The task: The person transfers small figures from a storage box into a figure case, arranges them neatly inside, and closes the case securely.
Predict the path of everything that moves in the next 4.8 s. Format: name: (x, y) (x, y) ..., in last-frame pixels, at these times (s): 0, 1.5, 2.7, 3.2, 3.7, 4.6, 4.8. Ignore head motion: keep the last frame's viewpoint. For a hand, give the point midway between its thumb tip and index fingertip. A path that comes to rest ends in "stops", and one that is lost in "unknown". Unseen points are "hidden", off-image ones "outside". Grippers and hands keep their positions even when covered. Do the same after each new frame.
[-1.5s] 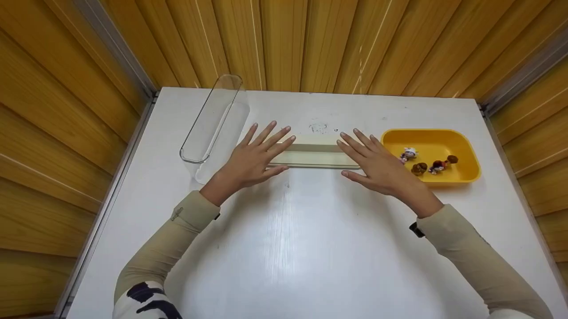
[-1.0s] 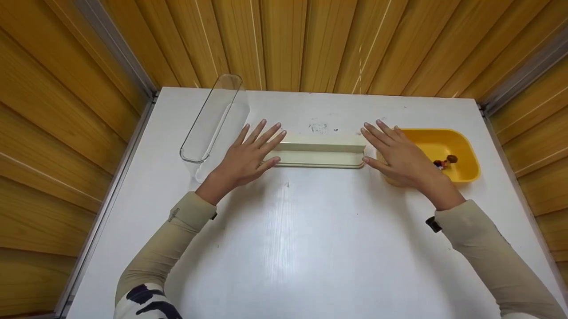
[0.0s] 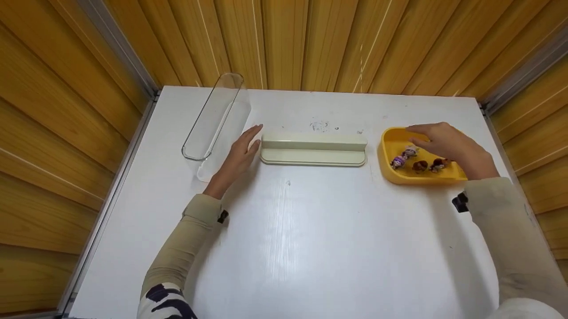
white-haired mini figure: (409, 153) (410, 152) (408, 150) (414, 147) (415, 147) (404, 147) (398, 149)
right hand: (412, 139) (416, 151) (410, 153) (417, 150) (420, 149) (408, 152) (403, 154)

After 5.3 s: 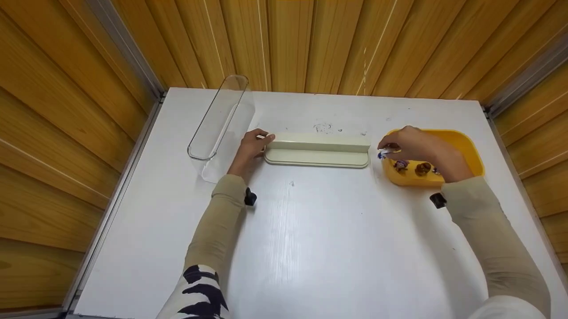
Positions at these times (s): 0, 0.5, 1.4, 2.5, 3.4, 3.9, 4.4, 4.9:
white-haired mini figure: (384, 153) (368, 154) (355, 157) stops
right hand: (388, 159) (371, 158) (360, 157) (441, 134) (457, 157) (457, 156) (453, 159) (456, 153)

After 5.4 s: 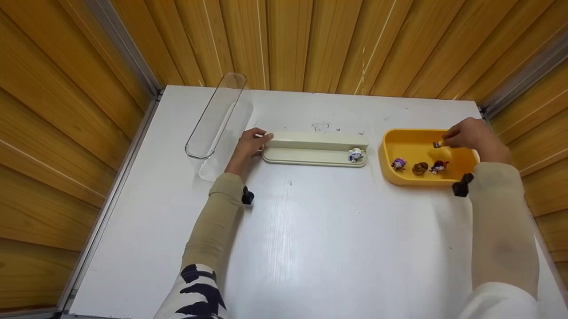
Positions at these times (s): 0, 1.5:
slim brown-haired mini figure: (442, 144) (390, 139)
right hand: (449, 145) (395, 144)

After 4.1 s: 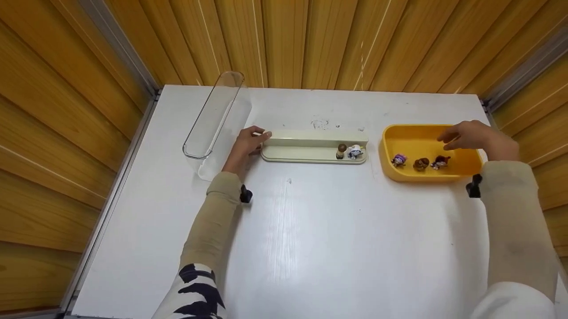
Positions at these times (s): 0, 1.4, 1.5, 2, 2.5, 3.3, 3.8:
dark red and white mini figure: (440, 162) (437, 161) (437, 162) (433, 157) (430, 146) (426, 133) (411, 132)
right hand: (446, 148) (439, 163) (440, 163) (436, 159) (435, 147) (430, 137) (414, 137)

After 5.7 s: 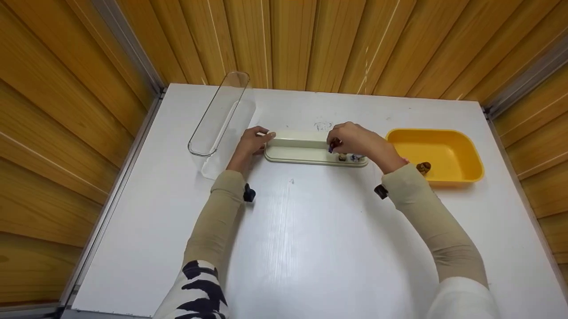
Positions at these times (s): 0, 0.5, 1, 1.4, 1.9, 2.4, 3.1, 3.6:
right hand: (336, 151) (334, 154) (332, 156) (331, 157) (332, 156) (330, 155) (338, 146) (394, 133)

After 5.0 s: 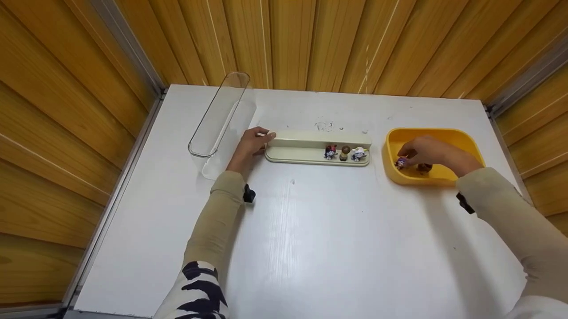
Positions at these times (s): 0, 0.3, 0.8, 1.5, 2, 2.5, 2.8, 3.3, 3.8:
purple-haired mini figure: (401, 162) (402, 162) (401, 163) (404, 155) (407, 152) (406, 148) (403, 146) (381, 151) (360, 152)
right hand: (405, 165) (405, 165) (403, 167) (406, 160) (409, 157) (410, 153) (407, 151) (385, 155) (364, 157)

